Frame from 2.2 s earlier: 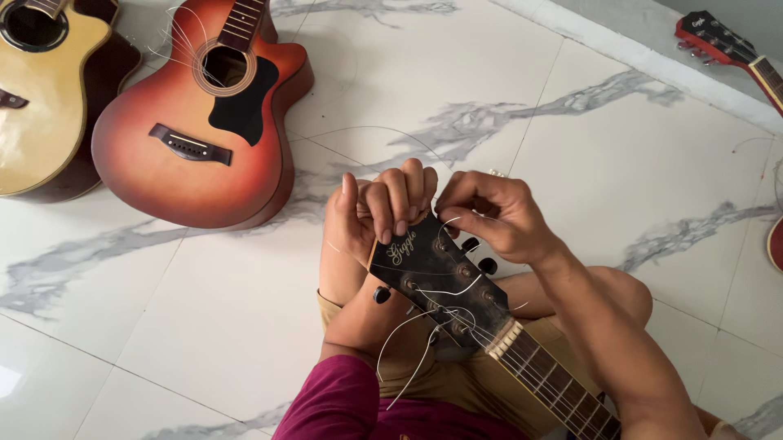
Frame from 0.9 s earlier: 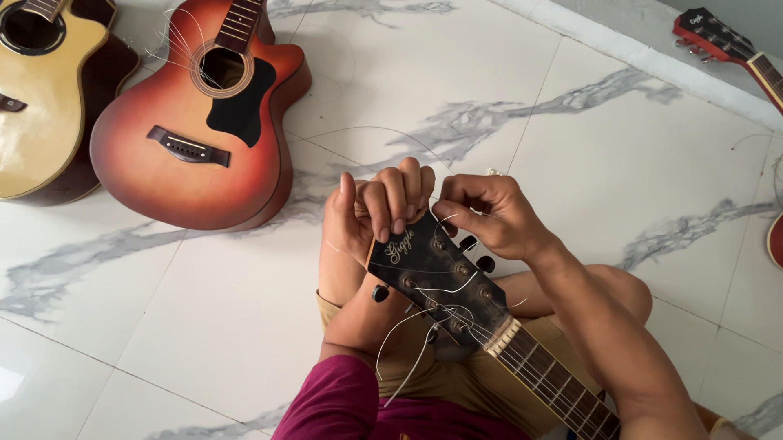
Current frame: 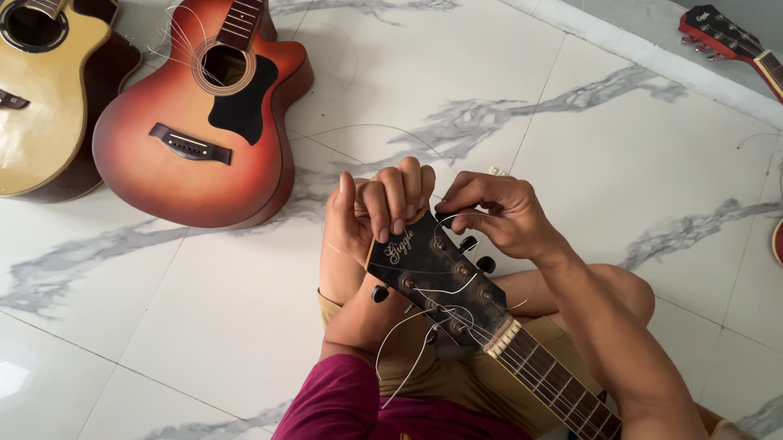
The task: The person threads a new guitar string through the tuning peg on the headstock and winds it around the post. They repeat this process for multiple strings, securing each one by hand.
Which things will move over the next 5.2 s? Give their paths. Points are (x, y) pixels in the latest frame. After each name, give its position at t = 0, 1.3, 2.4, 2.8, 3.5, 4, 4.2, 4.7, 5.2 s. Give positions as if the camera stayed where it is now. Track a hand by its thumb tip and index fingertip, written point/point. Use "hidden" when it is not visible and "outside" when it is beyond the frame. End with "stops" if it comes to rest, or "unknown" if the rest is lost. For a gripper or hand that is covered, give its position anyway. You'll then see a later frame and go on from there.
right hand: (450, 223)/(443, 211) (453, 225)/(444, 213) (442, 202)/(443, 198) (459, 223)/(446, 214) (449, 215)/(444, 218) (445, 203)/(442, 197) (446, 206)/(441, 200) (451, 217)/(445, 213) (445, 209)/(450, 221)

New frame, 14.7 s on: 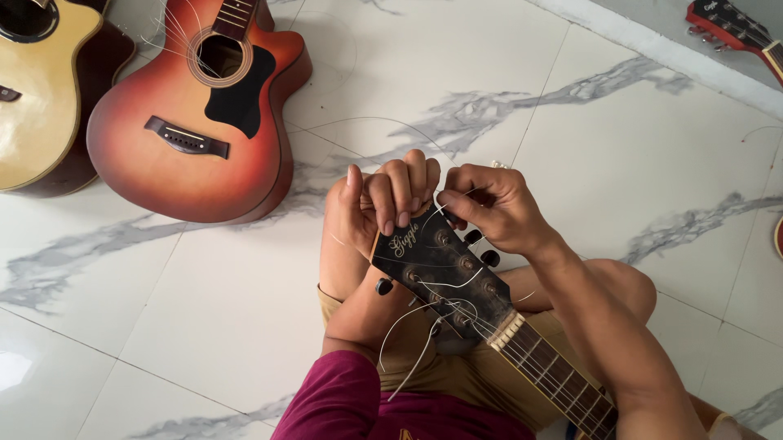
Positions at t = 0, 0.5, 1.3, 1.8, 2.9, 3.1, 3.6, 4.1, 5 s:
right hand: (447, 197)/(457, 214) (457, 223)/(452, 208) (456, 220)/(449, 206) (455, 215)/(448, 210) (456, 220)/(448, 206) (455, 221)/(449, 207) (444, 211)/(452, 217) (447, 217)/(444, 207) (456, 221)/(444, 205)

